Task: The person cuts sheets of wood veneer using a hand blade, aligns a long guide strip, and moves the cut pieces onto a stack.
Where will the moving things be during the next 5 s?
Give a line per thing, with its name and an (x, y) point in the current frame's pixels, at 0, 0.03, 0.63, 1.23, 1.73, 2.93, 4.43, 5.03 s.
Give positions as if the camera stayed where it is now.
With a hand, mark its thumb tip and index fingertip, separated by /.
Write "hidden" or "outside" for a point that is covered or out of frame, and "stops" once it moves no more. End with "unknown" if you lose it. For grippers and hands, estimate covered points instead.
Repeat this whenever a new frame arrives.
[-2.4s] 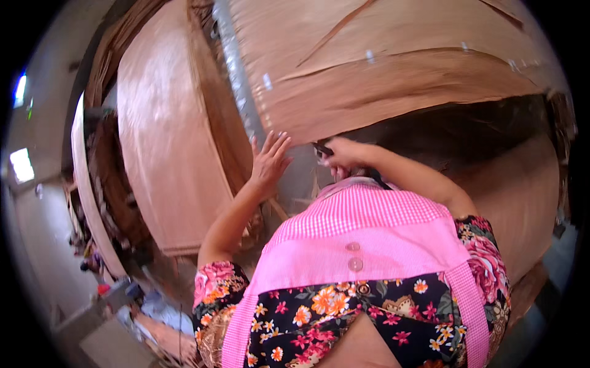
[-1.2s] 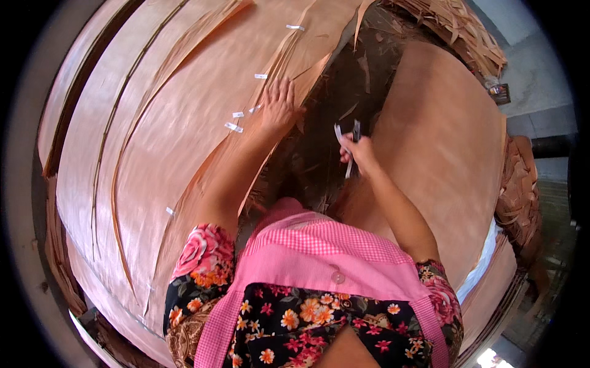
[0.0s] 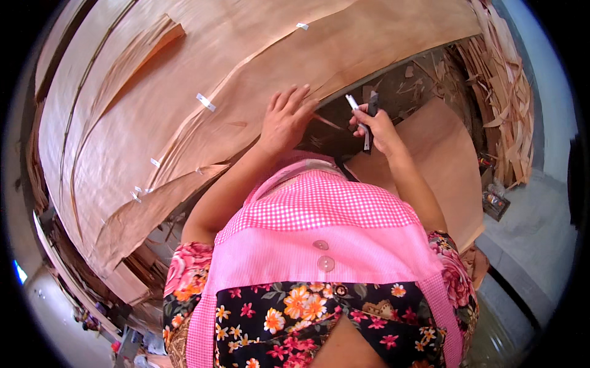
black hand blade: (371, 118) (372, 116) (368, 90) (359, 70) (312, 93) (220, 132) (141, 217) (134, 226)
white tape strip: (352, 102) (354, 98) (344, 77) (361, 79) (294, 101) (208, 147) (140, 230) (137, 238)
left hand: (303, 119)/(308, 105) (306, 118)/(311, 104) (319, 114)/(322, 96) (330, 101)/(334, 82) (301, 119)/(295, 103) (237, 158)/(211, 145) (139, 233)/(143, 234) (139, 236)/(142, 235)
right hand: (359, 110)/(356, 113) (363, 107)/(360, 110) (352, 86)/(347, 85) (358, 74)/(356, 72) (298, 99)/(303, 103) (213, 144)/(216, 145) (144, 225)/(146, 222) (140, 232)/(141, 230)

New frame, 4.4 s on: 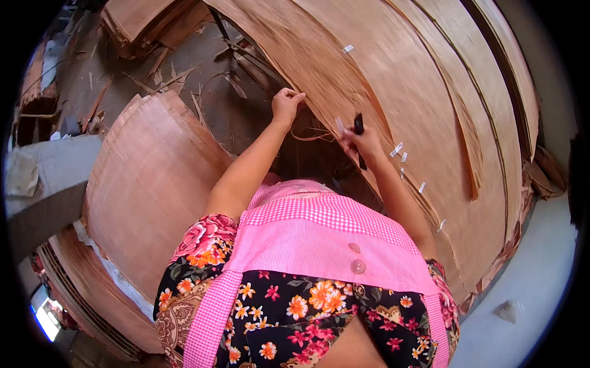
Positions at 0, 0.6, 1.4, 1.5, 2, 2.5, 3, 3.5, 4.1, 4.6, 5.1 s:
black hand blade: (360, 136) (322, 93) (347, 152) (348, 152) (416, 137) (410, 143) (411, 157) (465, 159) (470, 276) (482, 290) (473, 307)
large taped veneer sheet: (415, 106) (415, 106) (415, 106) (415, 106) (408, 76) (382, 64) (386, 99) stops
long tapered veneer offcut: (447, 78) (447, 78) (447, 78) (447, 78) (447, 78) (447, 78) (447, 78) (441, 72) (495, 231) (487, 275) (481, 301)
pointed veneer offcut: hidden hidden hidden hidden (342, 120) (316, 88) (111, 90) (281, 47) (528, 281) (506, 289) (480, 306)
white tape strip: (340, 126) (305, 96) (312, 96) (312, 96) (312, 96) (312, 96) (312, 96) (312, 96) hidden hidden hidden
thin veneer sliver: (309, 138) (309, 138) (302, 125) (247, 101) hidden hidden hidden hidden hidden hidden hidden
left hand: (304, 93)/(299, 97) (303, 96)/(303, 100) (273, 127)/(271, 129) (223, 115)/(223, 118) (279, 69)/(284, 55) (270, 57)/(279, 56) (132, 92)/(130, 96) (176, 19)/(175, 18) (516, 279)/(517, 275) (504, 295)/(504, 295) (492, 302)/(493, 301)
right hand: (346, 133)/(345, 133) (312, 100)/(316, 104) (348, 159)/(353, 144) (348, 155)/(352, 141) (410, 138)/(410, 132) (407, 142)/(407, 135) (407, 159)/(413, 149) (466, 165)/(465, 163) (473, 271)/(475, 267) (486, 287)/(485, 283) (478, 309)/(478, 308)

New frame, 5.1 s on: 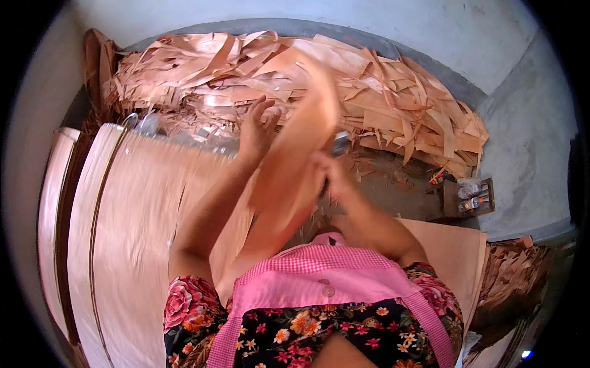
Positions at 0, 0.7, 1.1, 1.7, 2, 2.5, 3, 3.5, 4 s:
black hand blade: (324, 187) hidden hidden (115, 158) (122, 170) (115, 175) (113, 176) (121, 165) (115, 158)
large taped veneer sheet: (143, 230) (143, 230) (143, 230) (106, 269) (95, 254) (75, 206) (78, 220) (76, 202) (67, 176)
long bamboo guide stick: (94, 230) (94, 230) (94, 230) (68, 208) (65, 216) (67, 236) (142, 161) (147, 160) (121, 136)
left hand: (276, 113)/(271, 103) (218, 217)/(201, 225) (215, 226)/(208, 247) (259, 245)/(267, 250) (213, 246)/(231, 256) (103, 187)/(102, 189) (155, 162)/(162, 163) (151, 162)/(156, 158) (129, 128)/(125, 136)
right hand: (320, 152)/(317, 150) (380, 65)/(378, 67) (275, 108)/(275, 110) (118, 155)/(111, 156) (123, 167)/(121, 169) (109, 182)/(118, 189) (110, 187)/(110, 183) (124, 160)/(124, 167) (115, 160)/(119, 159)

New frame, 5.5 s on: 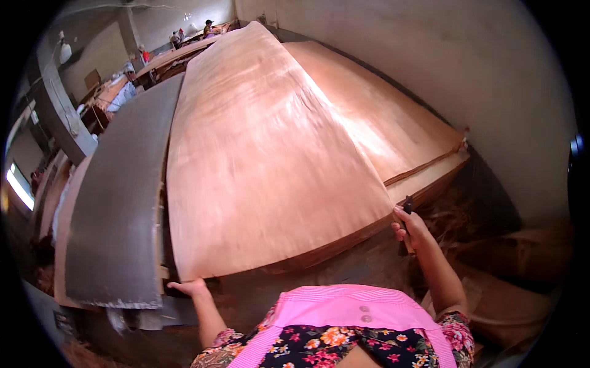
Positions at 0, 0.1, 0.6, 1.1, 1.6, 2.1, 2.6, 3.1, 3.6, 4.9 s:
black hand blade: (406, 224) (415, 206) (464, 153) (452, 158) (445, 163) (448, 161) (446, 160) (445, 154) (444, 156) (458, 160)
large taped veneer sheet: (263, 152) (277, 150) (372, 112) (361, 109) (363, 118) (374, 118) (372, 118) (372, 114) (385, 133) (368, 157)
long bamboo guide stick: (406, 239) (416, 229) (471, 169) hidden hidden hidden hidden hidden hidden hidden
left hand: (166, 283)/(174, 267) (178, 269)/(183, 258) (300, 211)/(289, 211) (321, 213)/(312, 213) (318, 212)/(313, 215) (328, 210)/(327, 212) (330, 208)/(327, 211) (330, 203)/(325, 207) (315, 208)/(317, 209) (336, 209)/(337, 211)
right hand: (393, 212)/(392, 215) (406, 199)/(405, 204) (458, 154)/(457, 157) (448, 159)/(449, 158) (442, 165)/(443, 163) (446, 161)/(447, 159) (444, 159)/(445, 158) (444, 152)/(444, 151) (445, 156)/(445, 154) (453, 148)/(452, 150)

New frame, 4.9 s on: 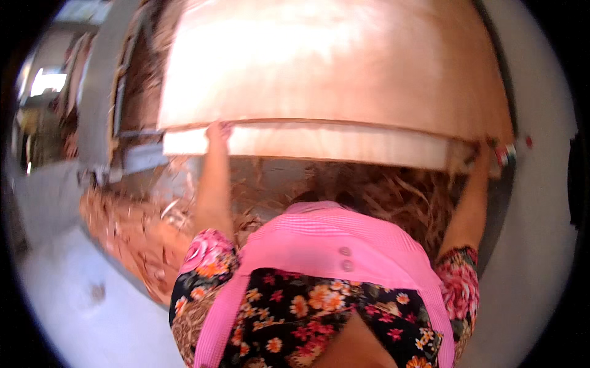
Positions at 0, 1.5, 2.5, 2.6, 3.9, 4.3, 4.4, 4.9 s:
black hand blade: (474, 156) (461, 199) (128, 130) (117, 135) (76, 165) (74, 163) (75, 160) (81, 166)
large taped veneer sheet: (318, 55) outside stops
long bamboo guide stick: hidden (457, 10) (98, 77) (87, 89) (66, 144) (67, 144) (67, 142) (74, 143)
left hand: (218, 119)/(221, 121) (234, 120)/(237, 123) (168, 238)/(168, 236) (171, 245)/(171, 245) (108, 226)/(109, 226) (88, 197)/(88, 197) (85, 194)/(86, 193) (81, 176)/(82, 176)
right hand: (480, 135)/(480, 135) (455, 192)/(458, 193) (121, 125)/(124, 127) (111, 130)/(113, 133) (75, 165)/(76, 167) (74, 162)/(74, 164) (74, 160)/(75, 161) (81, 166)/(81, 167)

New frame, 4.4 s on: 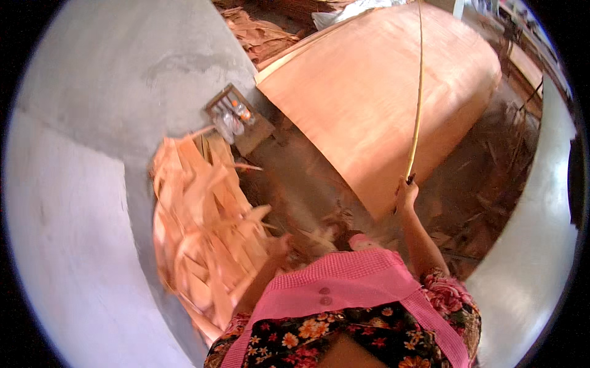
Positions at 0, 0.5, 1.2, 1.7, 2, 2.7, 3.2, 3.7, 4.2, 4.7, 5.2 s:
black hand blade: (408, 184) (324, 145) (310, 123) (299, 97) (308, 76) (342, 134) (342, 162) (356, 115) (435, 191) (488, 337) hidden
long bamboo guide stick: (419, 92) (352, 77) (342, 74) (331, 73) (331, 73) (331, 73) (285, 116) (338, 144) (413, 227) (457, 348) outside
large plain veneer sheet: (383, 97) (383, 97) (330, 76) (322, 71) (320, 61) (339, 89) (363, 91) (398, 57) (436, 99) (533, 203) hidden
left hand: (288, 240)/(288, 234) (268, 133)/(268, 131) (271, 93)/(266, 96) (273, 87)/(272, 86) (294, 84)/(294, 79) (289, 133)/(285, 131) (288, 119)/(289, 113) (335, 121)/(342, 115) (361, 192)/(359, 164) (428, 205)/(432, 196) (519, 293)/(523, 290)
right hand: (401, 174)/(400, 181) (319, 139)/(318, 144) (304, 124)/(306, 125) (295, 91)/(297, 97) (300, 78)/(301, 81) (343, 127)/(342, 129) (336, 162)/(336, 164) (352, 109)/(348, 114) (445, 170)/(442, 175) (505, 324)/(498, 329) unknown

